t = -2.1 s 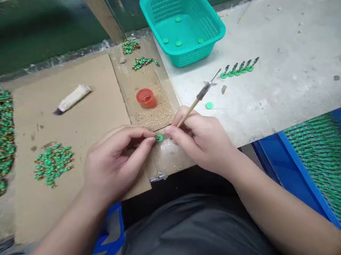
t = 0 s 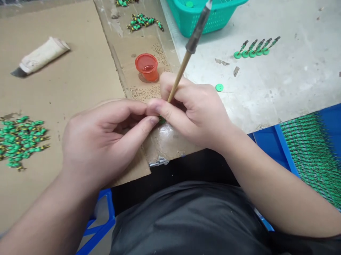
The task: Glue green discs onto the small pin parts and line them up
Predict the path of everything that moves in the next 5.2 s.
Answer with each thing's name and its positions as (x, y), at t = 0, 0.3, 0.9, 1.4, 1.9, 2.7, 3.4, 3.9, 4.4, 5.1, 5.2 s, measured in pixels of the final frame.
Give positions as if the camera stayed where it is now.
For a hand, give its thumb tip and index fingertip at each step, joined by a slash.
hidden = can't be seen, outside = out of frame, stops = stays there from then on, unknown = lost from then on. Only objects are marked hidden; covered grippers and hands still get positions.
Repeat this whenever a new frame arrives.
wooden glue applicator stick: (186, 60) (175, 55) (231, 84) (216, 96) (220, 98) (219, 105) (216, 95) (199, 107) (190, 109) (304, 140) (314, 143)
small green disc: (162, 120) (161, 120) (158, 118) hidden hidden (160, 139) (170, 133) (169, 131) (170, 126) (170, 119) (190, 114)
green and gold pin part: hidden hidden (150, 117) hidden hidden (145, 134) (167, 133) hidden hidden (167, 118) (180, 110)
left hand: (154, 117)/(158, 113) (155, 118)/(158, 113) (146, 118)/(145, 116) unknown
right hand: (145, 103)/(164, 116) (143, 102)/(160, 115) (190, 94)/(206, 117) (184, 100)/(196, 127) (185, 104)/(195, 128) (191, 105)/(200, 131) (173, 121)/(186, 136) (161, 129)/(178, 140) (157, 126)/(168, 138) (276, 136)/(261, 158) (287, 136)/(270, 157)

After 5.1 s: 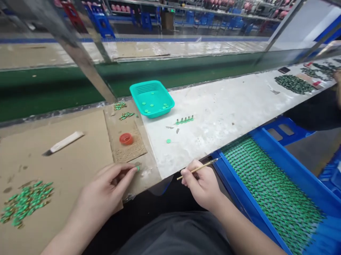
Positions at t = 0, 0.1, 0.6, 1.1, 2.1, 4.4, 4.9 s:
wooden glue applicator stick: (198, 169) (204, 169) (225, 162) (225, 162) (185, 153) (128, 125) (126, 126)
small green disc: (139, 169) (149, 164) (194, 120) (194, 123) stops
green and gold pin part: (136, 169) (144, 162) (175, 138) (196, 121) stops
small green disc: (168, 141) (168, 141) (168, 141) (168, 141) (124, 174) hidden hidden
left hand: (136, 172)/(134, 174) (148, 162)/(146, 164) (194, 117)/(194, 119) (180, 123)/(176, 127) (129, 175)/(133, 168) unknown
right hand: (182, 170)/(185, 183) (188, 168)/(190, 181) (213, 160)/(215, 172) (217, 160)/(215, 169) (174, 155)/(161, 150) (116, 137)/(123, 144) (115, 136)/(122, 142)

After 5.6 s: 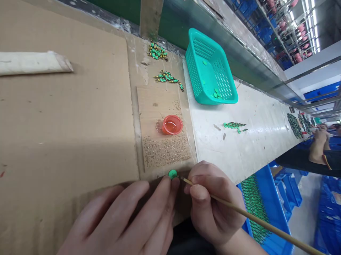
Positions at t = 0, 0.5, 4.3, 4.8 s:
wooden glue applicator stick: (250, 216) (249, 211) (264, 175) (255, 185)
right hand: (198, 184)/(187, 191) (191, 184)/(183, 191) (230, 171)/(220, 183) (236, 184)/(225, 196)

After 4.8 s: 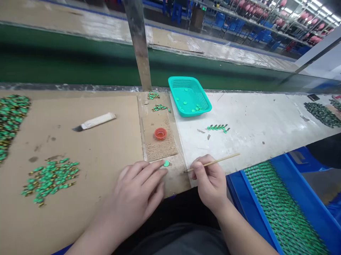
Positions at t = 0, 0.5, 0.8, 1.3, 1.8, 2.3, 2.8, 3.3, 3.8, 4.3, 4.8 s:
wooden glue applicator stick: (210, 163) (169, 172) (177, 175) (180, 180) (180, 172) (193, 178) (195, 179) (176, 215) (215, 206) (212, 166) (207, 156)
small green disc: (166, 164) (169, 167) stops
green and gold pin part: hidden hidden hidden hidden hidden hidden outside (129, 201) (185, 195) (172, 176) (175, 166)
left hand: (159, 182)/(167, 173) (79, 182)/(74, 192) unknown
right hand: (195, 162)/(192, 172) (168, 165)/(164, 172) (169, 170)/(167, 180) (175, 174)/(171, 179) (176, 170)/(172, 172) (180, 174)/(185, 172) (180, 177)/(184, 177) (138, 219)/(139, 203) (186, 198)/(191, 197) (210, 174)/(200, 154) (202, 162)/(197, 160)

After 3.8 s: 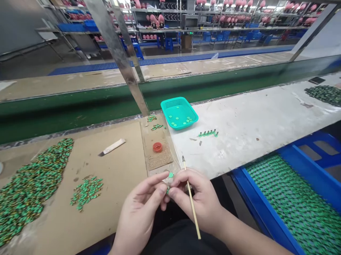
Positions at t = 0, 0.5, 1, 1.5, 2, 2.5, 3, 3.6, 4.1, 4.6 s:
wooden glue applicator stick: (191, 196) (196, 168) (192, 160) (194, 160) (194, 158) (190, 163) (193, 159) stops
green and gold pin part: (168, 190) (165, 179) (171, 173) (171, 173) (171, 172) (174, 173) (172, 172) (173, 173) (173, 173) hidden
left hand: (167, 186)/(167, 176) (165, 179)/(162, 181) (168, 173)/(172, 173) (169, 174)/(171, 173) (170, 174)/(170, 173) (172, 178)/(175, 174) (169, 172)/(173, 171) (171, 173)/(174, 173) stops
right hand: (169, 192)/(172, 191) (196, 174)/(184, 159) (189, 165)/(184, 165) (189, 166)/(185, 165) (188, 167)/(185, 169) (186, 170)/(185, 175) (186, 170)/(186, 175) stops

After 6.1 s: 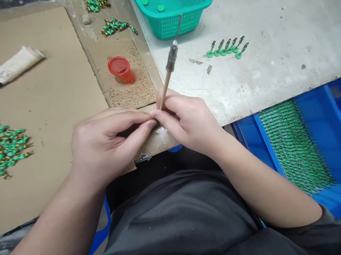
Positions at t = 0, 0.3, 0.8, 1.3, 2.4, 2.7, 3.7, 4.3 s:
wooden glue applicator stick: (168, 76) (158, 81) (182, 87) (186, 83) (178, 105) (175, 97) (206, 95) (206, 96)
small green disc: hidden hidden (158, 123) (157, 124) (155, 125) (154, 125) hidden (128, 134)
green and gold pin part: hidden hidden hidden (154, 124) hidden hidden hidden (117, 129)
left hand: (152, 120)/(158, 120) (150, 121)/(155, 123) (152, 121)/(157, 119) (153, 124)/(159, 118) (151, 123)/(154, 129) (150, 124)/(154, 124) unknown
right hand: (151, 111)/(156, 123) (147, 112)/(147, 118) (155, 115)/(172, 132) (153, 112)/(169, 129) (148, 122)/(153, 131) (149, 118)/(160, 131) (178, 103)/(185, 120) (180, 102)/(185, 120)

